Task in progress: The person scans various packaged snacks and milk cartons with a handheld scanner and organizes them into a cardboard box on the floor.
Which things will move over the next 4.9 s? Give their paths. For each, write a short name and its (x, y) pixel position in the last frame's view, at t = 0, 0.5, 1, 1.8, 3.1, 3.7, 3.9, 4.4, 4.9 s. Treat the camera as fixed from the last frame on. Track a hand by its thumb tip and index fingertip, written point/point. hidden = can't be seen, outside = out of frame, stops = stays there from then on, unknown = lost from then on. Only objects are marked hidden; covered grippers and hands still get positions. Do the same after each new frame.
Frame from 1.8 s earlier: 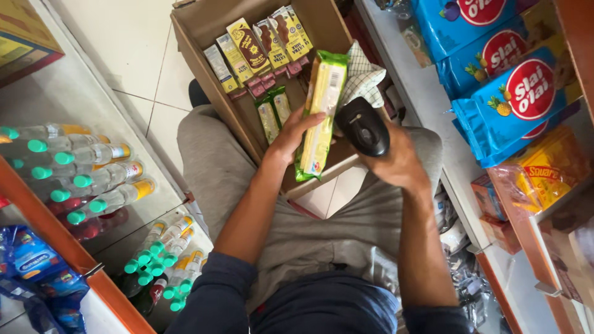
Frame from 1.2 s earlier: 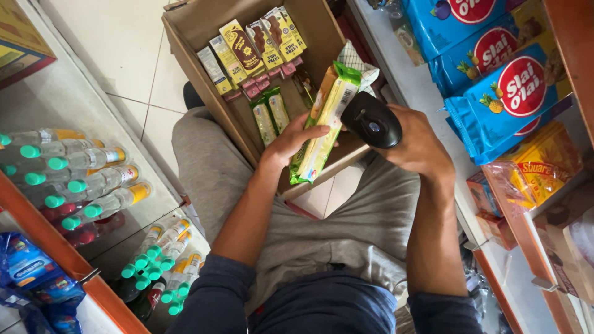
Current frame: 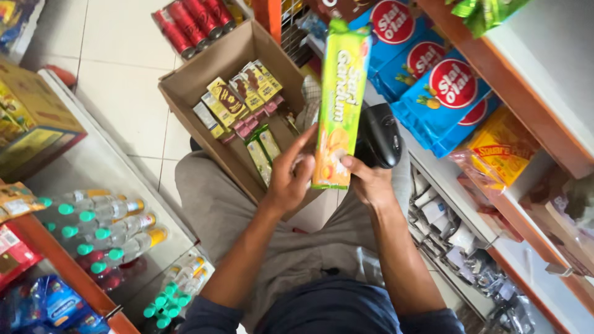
black handheld barcode scanner: (379, 136) (452, 84) (473, 40) (460, 40) (299, 133) (304, 124) (319, 118) (330, 112) (310, 111)
green and orange Sari Gandum biscuit pack: (342, 105) (471, 6) outside outside stops
green and brown Sari Gandum biscuit pack: (269, 144) (269, 144) (269, 144) (269, 144) (269, 144) (275, 130) (265, 117) (265, 114) (256, 118)
left hand: (316, 157)/(311, 122) (376, 96)/(372, 50) outside outside (286, 137)/(283, 148) (285, 139)/(284, 131) (283, 135)/(268, 111) (265, 133)/(273, 111) (262, 130)/(275, 117)
right hand: (342, 160)/(357, 124) (415, 84)/(440, 55) (435, 38)/(455, 1) (416, 38)/(443, 6) (306, 144)/(299, 123) (300, 136)/(306, 123) (304, 129)/(315, 123) (312, 121)/(322, 114) (291, 121)/(298, 112)

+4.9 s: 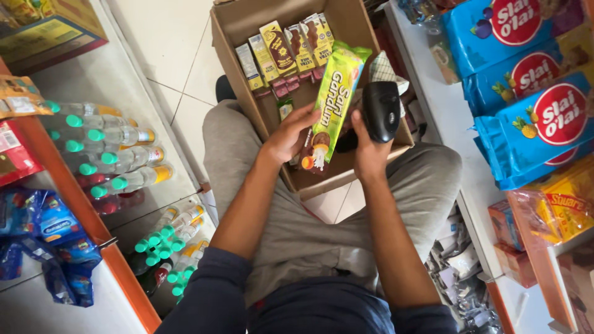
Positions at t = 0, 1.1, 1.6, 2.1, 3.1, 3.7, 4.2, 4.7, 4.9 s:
black handheld barcode scanner: (380, 112) (368, 131) (344, 149) (345, 147) (519, 168) outside outside outside (459, 116)
green and brown Sari Gandum biscuit pack: (334, 106) (299, 88) (300, 85) (301, 87) (490, 136) outside outside outside outside
left hand: (318, 113)/(333, 101) (295, 90)/(296, 74) (308, 96)/(290, 75) (309, 101)/(292, 78) (404, 160)/(420, 127) outside outside (567, 23)/(536, 27) (377, 64)/(373, 70)
right hand: (355, 116)/(364, 107) (347, 139)/(348, 127) (322, 159)/(324, 159) (324, 156)/(327, 157) (461, 163)/(490, 147) outside outside (557, 107)/(585, 95) (427, 110)/(443, 94)

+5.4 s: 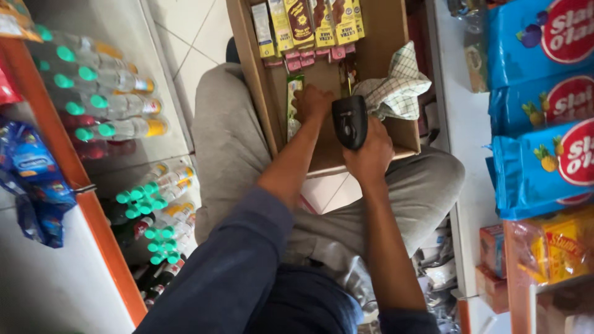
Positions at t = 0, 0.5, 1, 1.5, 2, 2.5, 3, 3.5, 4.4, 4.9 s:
black handheld barcode scanner: (350, 122) (342, 124) (366, 126) (410, 77) (411, 150) (386, 175) (419, 176) (393, 185) (373, 167) (495, 198)
green and brown Sari Gandum biscuit pack: (294, 104) (298, 95) (318, 92) (345, 100) (401, 142) (381, 199) (391, 260) (358, 247) (341, 215) (350, 209)
white and green checkered cloth: (396, 87) (396, 87) (396, 87) (382, 93) (410, 113) (379, 133) (390, 145) (357, 168) (344, 161) (465, 111)
left hand: (330, 95)/(318, 92) (315, 109)/(306, 102) (330, 103)/(322, 90) (342, 114)/(318, 79) (356, 118)/(354, 98) (343, 143)/(335, 113) (353, 184)/(345, 151) (328, 175)/(323, 143) (323, 157)/(326, 143) (321, 144)/(330, 136)
right hand: (347, 139)/(358, 120) (342, 152)/(356, 120) (341, 128)/(356, 124) (402, 106)/(425, 84) (381, 159)/(399, 139) (357, 182)/(388, 159) (376, 179)/(390, 178) (347, 194)/(359, 187) (344, 179)/(360, 168) (447, 174)/(491, 173)

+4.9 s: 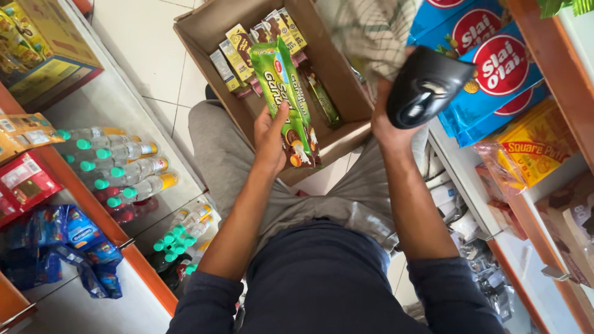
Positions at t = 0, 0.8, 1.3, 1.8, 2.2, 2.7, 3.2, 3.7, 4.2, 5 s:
black handheld barcode scanner: (425, 86) (348, 99) (350, 100) (343, 111) (337, 124) (318, 132) (364, 100) (477, 68) (577, 81) outside
green and brown Sari Gandum biscuit pack: (285, 102) (298, 116) (301, 116) (272, 97) (252, 87) (254, 89) (322, 132) (408, 61) outside outside
white and green checkered cloth: (373, 32) (350, 58) stops
left hand: (284, 104)/(291, 98) (300, 115)/(299, 104) (299, 118)/(303, 106) (277, 100)/(283, 90) (255, 89)/(251, 81) (262, 96)/(246, 84) (325, 140)/(326, 126) (355, 165)/(358, 89) (471, 73)/(484, 14) outside
right hand: (385, 86)/(410, 67) (331, 109)/(341, 102) (332, 111)/(336, 99) (324, 126)/(326, 118) (317, 138)/(319, 137) (297, 151)/(303, 154) (345, 117)/(355, 96) (420, 73)/(451, 51) (511, 69)/(578, 36) (572, 35)/outside

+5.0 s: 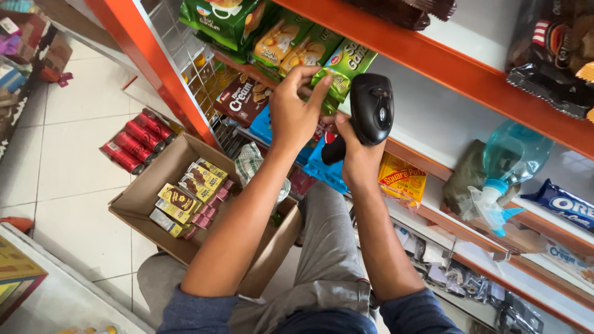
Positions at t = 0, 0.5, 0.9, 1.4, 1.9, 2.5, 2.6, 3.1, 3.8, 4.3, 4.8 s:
black handheld barcode scanner: (369, 110) (320, 167) (278, 176) (256, 187) (198, 225) (258, 198) (259, 197) (258, 195) (266, 189) (265, 187) (251, 225)
green and brown Sari Gandum biscuit pack: (343, 71) (356, 67) stops
green and brown Sari Gandum biscuit pack: hidden hidden hidden hidden (239, 191) (239, 191) (239, 191) (247, 187) (247, 194) (223, 213) (208, 244)
white and green checkered cloth: (252, 167) (252, 167) (258, 165) (236, 183) (169, 233) (166, 243) stops
left hand: (330, 78)/(320, 69) (258, 148)/(259, 149) (262, 204)/(240, 194) (222, 208)/(214, 195) (154, 246)/(124, 241) (260, 198)/(261, 202) (268, 201)/(268, 206) (271, 204)/(270, 209) (257, 197)/(260, 203) (235, 230)/(234, 210) (224, 241)/(216, 231)
right hand: (338, 118)/(345, 103) (297, 171)/(297, 158) (262, 190)/(264, 180) (245, 199)/(248, 187) (193, 244)/(195, 240) (250, 208)/(257, 194) (249, 207)/(257, 194) (246, 203)/(255, 192) (252, 203)/(260, 195) (254, 200)/(260, 187) (246, 243)/(251, 228)

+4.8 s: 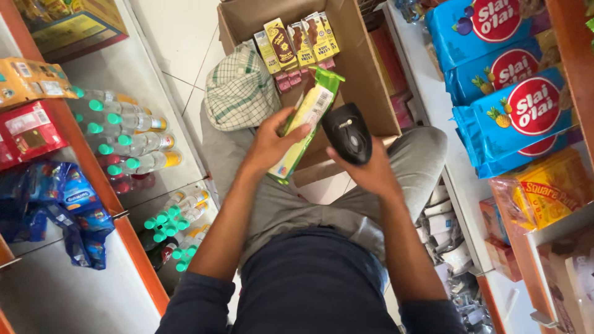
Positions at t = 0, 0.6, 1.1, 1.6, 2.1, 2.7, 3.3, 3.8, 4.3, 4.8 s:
black handheld barcode scanner: (348, 134) (352, 144) (381, 133) (460, 122) (572, 121) outside (456, 132) (347, 118) (381, 113) (391, 120)
green and brown Sari Gandum biscuit pack: (305, 124) (303, 127) (329, 139) (436, 75) outside outside outside hidden hidden hidden
white and green checkered cloth: (240, 89) (240, 89) (240, 89) (240, 89) (240, 89) (240, 89) (240, 89) (305, 122) (343, 123) (343, 123)
left hand: (308, 128)/(301, 111) (310, 139)/(303, 104) (319, 160)/(335, 139) (369, 132)/(377, 98) (505, 70)/(520, 22) outside (356, 54)/(360, 27) (303, 127)/(299, 116) (319, 79)/(312, 65) (316, 71)/(309, 57)
right hand: (333, 148)/(344, 136) (338, 165)/(347, 150) (379, 147)/(366, 134) (407, 139)/(440, 97) (500, 106)/(550, 81) outside (425, 126)/(448, 113) (328, 129)/(332, 124) (358, 120)/(363, 110) (369, 127)/(374, 119)

